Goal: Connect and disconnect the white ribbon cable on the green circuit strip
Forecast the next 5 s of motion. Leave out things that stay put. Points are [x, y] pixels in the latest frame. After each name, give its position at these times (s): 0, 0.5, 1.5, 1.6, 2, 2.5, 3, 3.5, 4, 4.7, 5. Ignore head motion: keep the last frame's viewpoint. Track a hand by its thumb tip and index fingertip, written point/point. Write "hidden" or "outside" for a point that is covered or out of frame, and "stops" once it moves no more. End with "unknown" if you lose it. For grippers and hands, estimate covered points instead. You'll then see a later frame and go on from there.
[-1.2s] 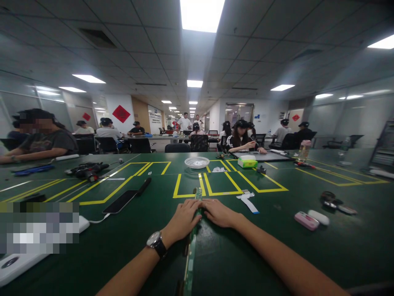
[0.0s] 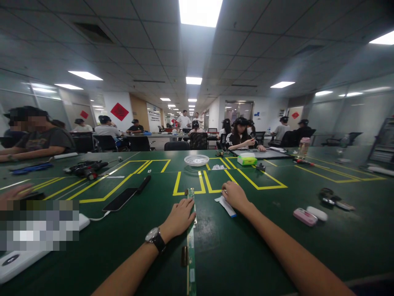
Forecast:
white ribbon cable: [225, 205] [210, 209] [207, 214] stops
right hand: [222, 193]/[222, 192] [211, 204]/[207, 202] [206, 209]/[202, 207] stops

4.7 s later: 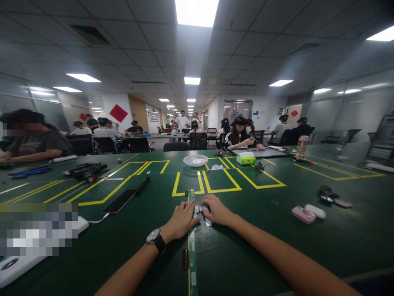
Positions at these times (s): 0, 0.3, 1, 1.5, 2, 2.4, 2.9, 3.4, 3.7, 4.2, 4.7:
left hand: [201, 217]/[198, 205] [200, 218]/[199, 205] [200, 218]/[199, 205] [200, 218]/[200, 205] [200, 220]/[199, 203] [200, 217]/[197, 202] [200, 216]/[196, 202] [201, 216]/[197, 202] [201, 216]/[198, 202] [201, 216]/[198, 202] [196, 202]/[194, 192]

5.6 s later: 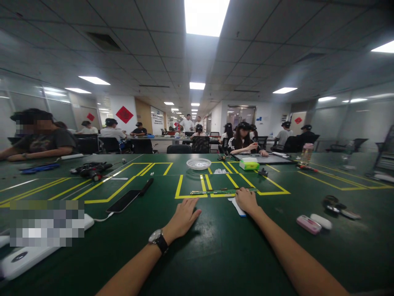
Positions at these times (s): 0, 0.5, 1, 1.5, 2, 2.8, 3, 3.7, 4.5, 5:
green circuit strip: [222, 192] [222, 191] [224, 194] [202, 230] [198, 233] [197, 234] stops
white ribbon cable: [238, 206] [238, 206] [238, 206] [238, 206] [242, 198] [215, 208] [215, 208] [217, 216] [212, 219] [213, 219]
left hand: [201, 210]/[200, 199] [202, 213]/[202, 200] [201, 210]/[201, 199] [201, 212]/[202, 200] [202, 220]/[200, 204] unknown
right hand: [237, 193]/[237, 195] [236, 194]/[236, 192] [237, 195]/[235, 195] [205, 216]/[202, 209] [222, 198]/[221, 196] [216, 206]/[213, 204] [215, 203]/[213, 201] [213, 209]/[210, 209] [207, 212]/[205, 212] [206, 213]/[204, 214]

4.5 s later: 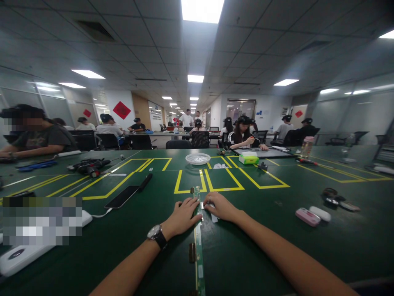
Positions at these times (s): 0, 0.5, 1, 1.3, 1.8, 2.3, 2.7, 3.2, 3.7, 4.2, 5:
green circuit strip: [198, 230] [198, 231] [197, 230] [197, 230] [197, 230] [199, 229] [199, 227] [210, 200] [228, 186] stops
white ribbon cable: [212, 213] [213, 214] [213, 215] [215, 215] [215, 215] [216, 214] [213, 214] [226, 201] [243, 199] stops
left hand: [202, 215]/[202, 202] [203, 214]/[204, 201] [203, 213]/[204, 200] [202, 214]/[205, 201] [205, 214]/[205, 200] [204, 209]/[204, 197] [194, 196]/[194, 188] [195, 199]/[194, 189] [197, 204]/[196, 192] [200, 208]/[199, 196] [201, 208]/[201, 196]
right hand: [207, 207]/[205, 207] [205, 208]/[204, 209] [206, 208]/[204, 209] [206, 208]/[204, 209] [205, 207]/[203, 209] [206, 205]/[203, 207] [210, 203]/[200, 202] [227, 192]/[223, 193] [245, 187]/[243, 186] [245, 189]/[242, 184] [240, 185]/[239, 186]

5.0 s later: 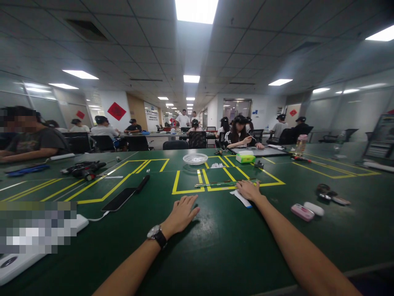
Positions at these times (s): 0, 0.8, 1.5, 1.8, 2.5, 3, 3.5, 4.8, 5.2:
green circuit strip: [226, 184] [193, 229] [194, 228] [194, 229] [194, 228] [193, 228] [195, 229] stops
white ribbon cable: [241, 197] [241, 197] [241, 197] [241, 197] [235, 193] [224, 199] [208, 210] stops
right hand: [237, 184]/[237, 185] [199, 215]/[191, 208] [206, 202]/[200, 195] [218, 220]/[213, 218] [236, 187]/[236, 187] [223, 192]/[219, 194] [204, 204]/[201, 205] stops

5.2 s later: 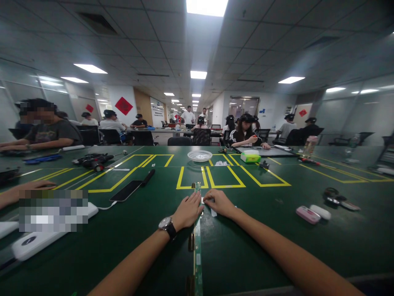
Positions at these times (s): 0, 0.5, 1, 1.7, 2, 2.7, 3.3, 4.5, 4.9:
green circuit strip: [198, 225] [198, 225] [197, 225] [196, 224] [196, 222] [226, 186] [232, 183] [216, 199] [196, 222]
white ribbon cable: [212, 209] [212, 208] [212, 209] [211, 207] [210, 207] [240, 191] [241, 190] [250, 191] [250, 191]
left hand: [204, 206]/[203, 196] [204, 206]/[203, 196] [203, 207]/[204, 196] [199, 204]/[204, 194] [198, 203]/[203, 192] [195, 198]/[200, 190] [202, 204]/[204, 196] [203, 200]/[206, 191] [202, 208]/[203, 195]
right hand: [206, 201]/[203, 202] [206, 201]/[203, 202] [206, 202]/[203, 203] [212, 201]/[204, 202] [213, 199]/[203, 199] [243, 186]/[239, 185] [247, 185]/[244, 184] [229, 189]/[226, 190] [206, 209]/[199, 208]

